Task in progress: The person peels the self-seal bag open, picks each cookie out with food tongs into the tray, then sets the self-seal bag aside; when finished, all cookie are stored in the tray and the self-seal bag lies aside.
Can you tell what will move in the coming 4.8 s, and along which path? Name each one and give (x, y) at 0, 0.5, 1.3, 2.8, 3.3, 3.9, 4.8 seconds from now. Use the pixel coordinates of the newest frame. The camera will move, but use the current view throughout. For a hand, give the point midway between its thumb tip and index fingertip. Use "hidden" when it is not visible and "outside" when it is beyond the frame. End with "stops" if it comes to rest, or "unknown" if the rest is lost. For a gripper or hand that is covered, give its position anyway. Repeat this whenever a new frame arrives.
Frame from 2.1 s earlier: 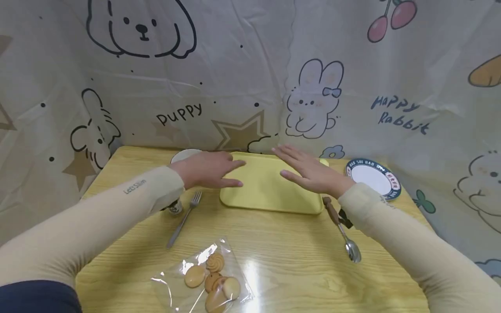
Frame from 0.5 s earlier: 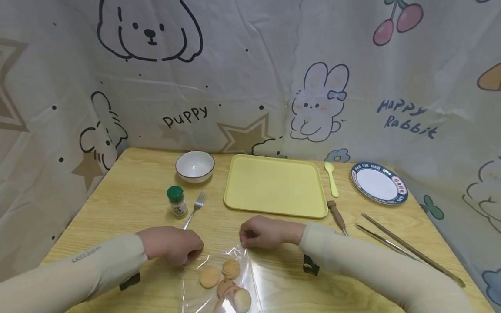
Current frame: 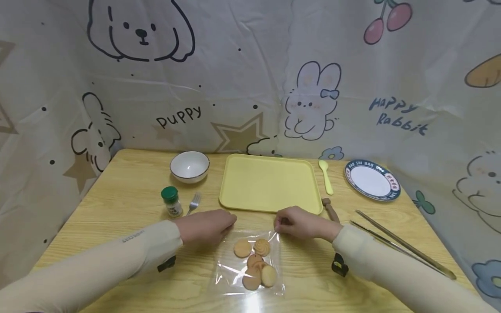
clear self-seal cookie bag: (250, 263) (256, 256) (256, 256) (257, 255) (256, 256) (261, 256) (261, 255)
swirl-ridged butter cookie: (262, 247) (269, 240) (269, 239) stops
plain round golden cookie: (243, 249) (250, 241) stops
pretzel-shaped cookie: (256, 263) (263, 256) (263, 255) (264, 252) stops
left hand: (228, 229) (236, 223) (262, 222) stops
right hand: (275, 228) (282, 224) (278, 221) (282, 219) (281, 227) (294, 231) (284, 239)

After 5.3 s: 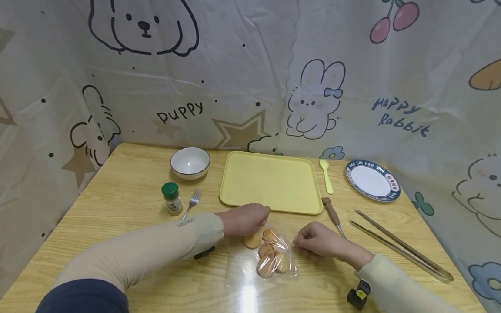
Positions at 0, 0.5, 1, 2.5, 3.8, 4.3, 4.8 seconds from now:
left hand: (262, 220) (264, 220) (261, 221) (263, 220) (264, 219) (254, 230) (247, 239)
right hand: (297, 244) (288, 248) (297, 254) (292, 264) (289, 245) (290, 239) (288, 239)

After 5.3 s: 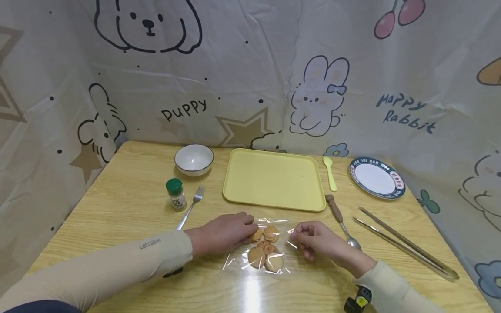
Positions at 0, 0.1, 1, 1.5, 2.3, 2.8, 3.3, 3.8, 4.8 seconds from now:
metal food tongs: (409, 245) (409, 245) (409, 245) (409, 245) (398, 237) (399, 217) (344, 241) (319, 238) (331, 241)
swirl-ridged butter cookie: (271, 234) (271, 234) (271, 233) (271, 234) (271, 234) (271, 234) (271, 234) (271, 234) (285, 235)
right hand: (290, 238) (291, 238) (292, 230) (316, 222) (399, 243) (398, 227) (353, 242) (330, 239) (340, 244)

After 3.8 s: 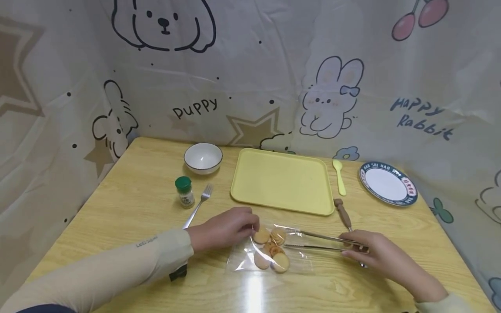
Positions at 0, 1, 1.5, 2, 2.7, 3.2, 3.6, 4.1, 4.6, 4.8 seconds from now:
metal food tongs: (326, 243) (339, 246) (366, 222) (304, 178) (281, 170) (296, 168) (350, 203) (357, 252) (313, 239) (305, 238)
swirl-ridged butter cookie: (278, 236) (292, 238) (319, 206) (273, 168) (255, 162) stops
right hand: (337, 244) (348, 249) (371, 228) (311, 185) (287, 178) (305, 175) (359, 212) (368, 256) (325, 242) (317, 242)

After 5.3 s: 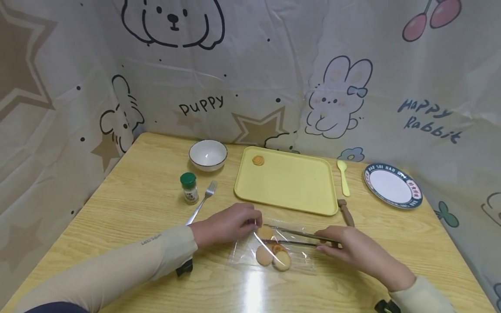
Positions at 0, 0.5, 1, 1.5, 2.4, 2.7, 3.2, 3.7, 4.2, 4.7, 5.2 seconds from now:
metal food tongs: (304, 238) (323, 241) (365, 243) (337, 199) (303, 174) (303, 174) (336, 177) (374, 231) (353, 249) (328, 252) (326, 250)
plain round golden cookie: (265, 232) (282, 233) (321, 217) (298, 175) (279, 163) stops
right hand: (312, 240) (333, 246) (378, 250) (345, 207) (310, 185) (311, 182) (344, 187) (381, 236) (363, 251) (341, 252) (341, 251)

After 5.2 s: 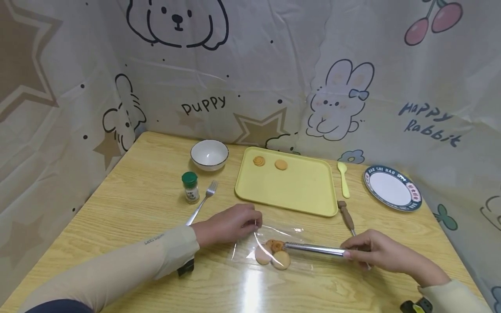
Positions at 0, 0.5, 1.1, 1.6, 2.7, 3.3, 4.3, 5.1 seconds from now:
metal food tongs: (326, 250) (327, 249) (356, 246) (365, 198) (340, 185) (358, 197) (341, 257) (324, 257)
pretzel-shaped cookie: (278, 246) (283, 242) (310, 235) (322, 178) (302, 170) stops
right hand: (341, 252) (341, 251) (372, 249) (370, 205) (341, 190) (371, 204) (353, 257) (336, 256)

